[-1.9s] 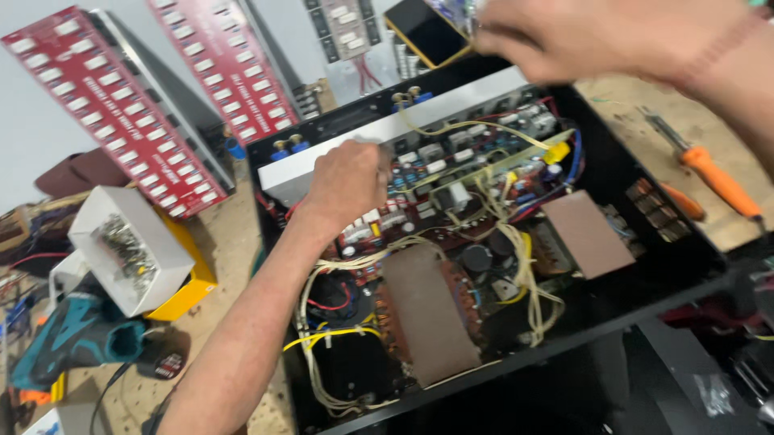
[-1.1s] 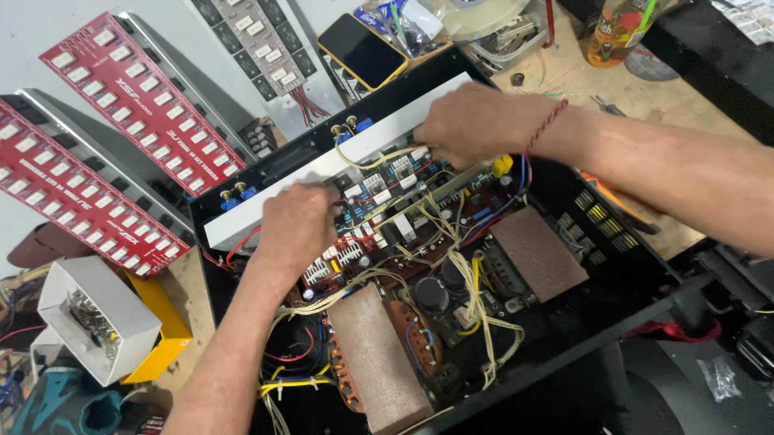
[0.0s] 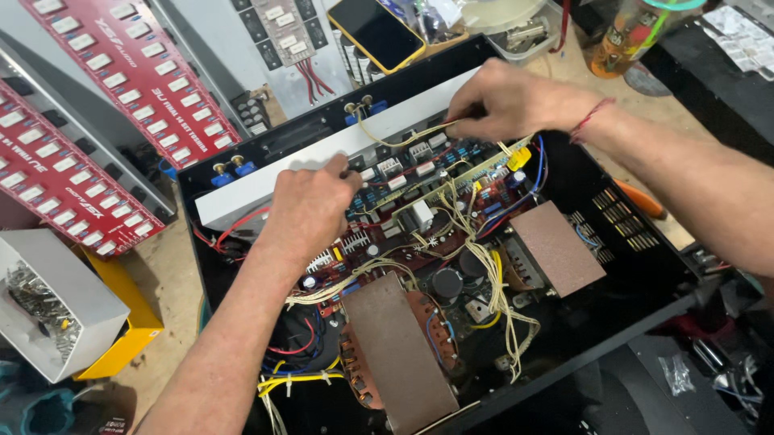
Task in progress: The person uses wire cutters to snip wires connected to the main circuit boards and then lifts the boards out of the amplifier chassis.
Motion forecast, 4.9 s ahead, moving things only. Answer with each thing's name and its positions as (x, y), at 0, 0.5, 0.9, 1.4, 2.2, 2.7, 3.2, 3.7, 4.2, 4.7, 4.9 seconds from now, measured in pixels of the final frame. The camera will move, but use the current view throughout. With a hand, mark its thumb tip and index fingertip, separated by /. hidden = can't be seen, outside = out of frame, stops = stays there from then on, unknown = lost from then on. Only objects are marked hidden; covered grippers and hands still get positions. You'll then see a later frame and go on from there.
orange-handled wire cutters: (639, 198) (639, 198) (639, 198) (624, 188) (605, 175) (528, 203) (403, 248) (257, 249) (245, 260) (224, 273) (232, 263)
long red wire: (246, 220) (240, 212) (370, 167) (376, 139) (323, 178) (279, 191) (289, 181) (258, 200) (257, 202) (253, 202) (252, 204)
left hand: (331, 209)/(344, 188) (327, 198)/(338, 189) (336, 197)/(346, 185) (291, 162)/(307, 155) (302, 170)/(298, 177) (212, 231)/(209, 231) (230, 212)/(229, 230) (214, 229)/(195, 254) (216, 233)/(192, 251) (219, 236)/(203, 259) (221, 236)/(196, 261)
right hand: (448, 130)/(455, 135) (451, 156)/(434, 155) (447, 134)/(431, 152) (421, 100)/(435, 107) (587, 197)/(606, 178) unknown

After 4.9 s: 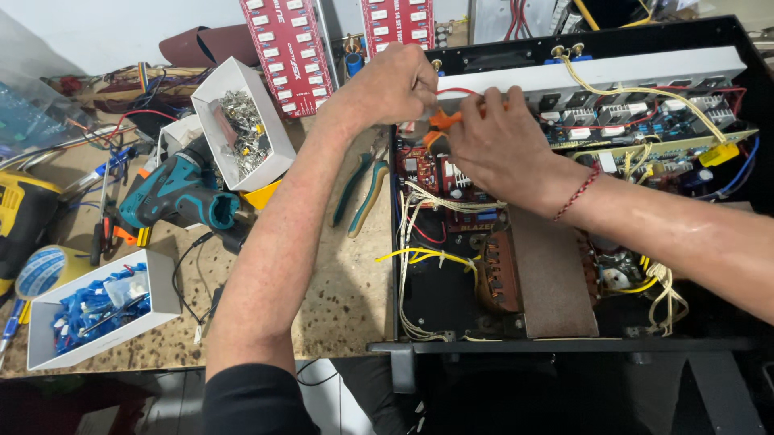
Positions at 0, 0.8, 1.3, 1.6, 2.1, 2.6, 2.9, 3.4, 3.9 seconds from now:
orange-handled wire cutters: (438, 127) (440, 129) (452, 127) (461, 128) (481, 136) (451, 135) (458, 133) (445, 137) (456, 130)
left hand: (425, 107)/(409, 114) (413, 101)/(412, 117) (419, 96)/(409, 107) (426, 95)/(408, 102) (413, 96)/(423, 109) (408, 99)/(420, 112) (409, 97)/(421, 111) (415, 94)/(428, 109) (423, 92)/(437, 106)
right hand: (460, 142)/(476, 136) (469, 114)/(480, 131) (489, 135)/(498, 121) (504, 119)/(509, 118) (521, 150)/(523, 123) (482, 148)/(495, 124) (486, 144)/(505, 127) (477, 149)/(488, 128) (491, 136)/(502, 121)

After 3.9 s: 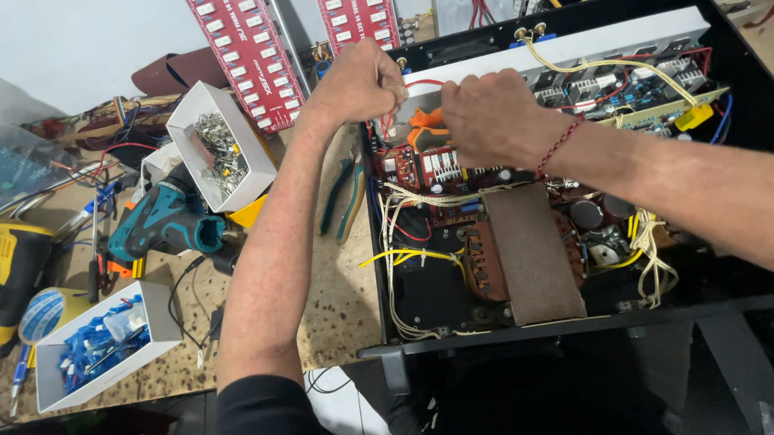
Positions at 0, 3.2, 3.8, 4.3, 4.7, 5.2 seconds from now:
orange-handled wire cutters: (426, 128) (741, 201) (766, 198) (770, 196) (769, 189) (750, 195)
circuit board assembly with aluminium heatsink: (550, 94) (550, 94) (568, 88) (612, 65) (685, 42) outside
long red wire: (426, 81) (504, 99) stops
left hand: (385, 95)/(402, 106) (526, 68)/(510, 61) (546, 74)/(516, 72) (566, 55)/(524, 43) (577, 53)/(523, 46) (572, 64)/(584, 39)
right hand: (462, 129)/(470, 113) (764, 228)/(767, 190) (765, 210)/outside (772, 202)/outside (773, 201)/outside (760, 213)/outside

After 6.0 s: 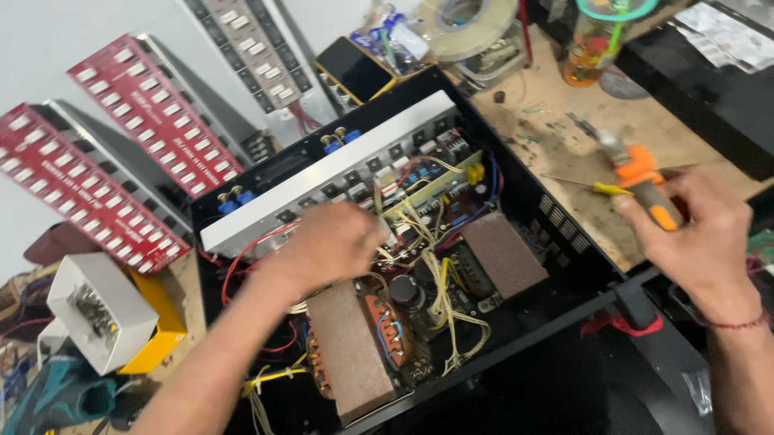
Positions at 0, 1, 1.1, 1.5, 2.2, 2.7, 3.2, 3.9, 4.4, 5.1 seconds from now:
circuit board assembly with aluminium heatsink: (357, 187) (352, 201) (345, 203) (326, 211) (312, 205) (311, 198) (322, 203) (323, 203) (322, 193) (328, 197)
bundle of cream wires: (296, 307) (296, 307) (296, 307) (296, 307) (296, 307) (296, 307) (278, 316) (249, 337) (266, 338) (266, 338)
left hand: (355, 242)/(360, 250) (307, 193)/(280, 195) (307, 195)/(280, 194) (304, 190)/(277, 187) (301, 168)/(269, 171) (300, 166)/(274, 167) (308, 163)/(285, 163) (305, 159)/(290, 171) (293, 164)/(282, 161) (281, 166)/(261, 162)
right hand: (620, 200)/(655, 209) (511, 189)/(490, 178) (466, 190)/(442, 187) (436, 182)/(433, 183) (441, 193)/(445, 184) (313, 274)/(330, 256) (307, 314)/(308, 303) (262, 369)/(304, 340) (293, 178)/(301, 137) (315, 187)/(327, 146)

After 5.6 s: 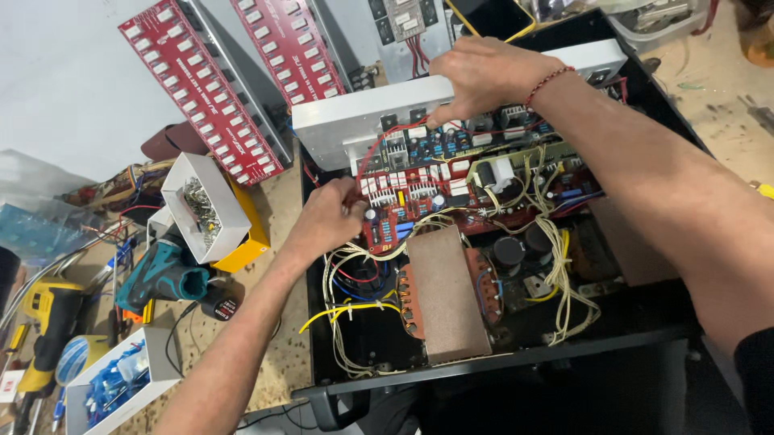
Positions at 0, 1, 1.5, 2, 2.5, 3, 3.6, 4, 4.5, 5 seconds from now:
orange-handled wire cutters: hidden hidden (739, 232) (715, 223) (687, 211) (588, 204) (470, 196) (353, 198) (340, 216) (320, 223)
circuit board assembly with aluminium heatsink: (460, 133) (494, 134) (447, 141) (440, 149) stops
long red wire: (393, 130) (393, 130) (380, 139) (372, 134) (336, 150) stops
left hand: (360, 205)/(362, 202) (381, 185)/(382, 178) (338, 183)/(340, 189) (284, 139)/(300, 147) (307, 228)/(297, 210) (236, 231)/(246, 216) (330, 182)/(336, 193) (244, 198)/(253, 199) (263, 213)/(263, 208) (297, 231)/(294, 217)
right hand: (432, 127)/(443, 77) (605, 126)/(620, 74) (763, 227)/outside unknown

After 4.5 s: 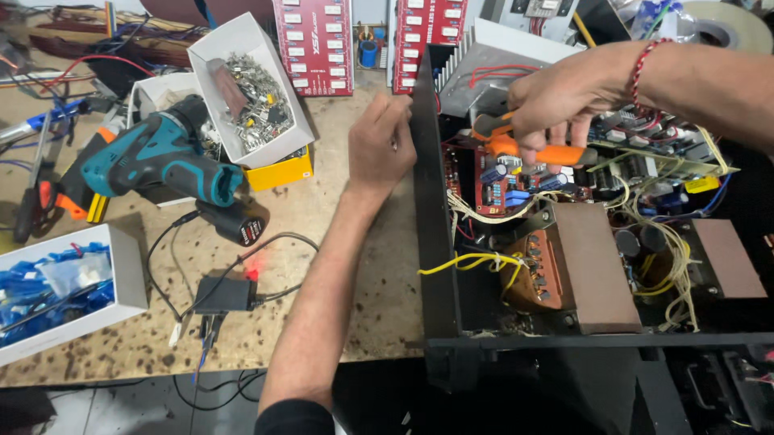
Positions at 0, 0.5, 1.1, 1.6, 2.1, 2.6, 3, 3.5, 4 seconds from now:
orange-handled wire cutters: (514, 143) (492, 143) (481, 170) (468, 207) (481, 187) (473, 196) (471, 196) (482, 185) (480, 192)
left hand: (401, 112)/(411, 104) (408, 151)/(420, 132) (404, 152)/(415, 140) (393, 143)/(409, 131) (393, 144)/(406, 136) (394, 148)/(407, 138) (395, 152)/(408, 139) (405, 153)/(411, 136) (408, 152)/(414, 138)
right hand: (532, 144)/(529, 153) (507, 151)/(502, 144) (484, 179)/(479, 185) (460, 203)/(464, 212) (475, 176)/(479, 190) (464, 179)/(464, 196) (454, 181)/(457, 188) (463, 175)/(469, 178) (461, 187)/(464, 194)

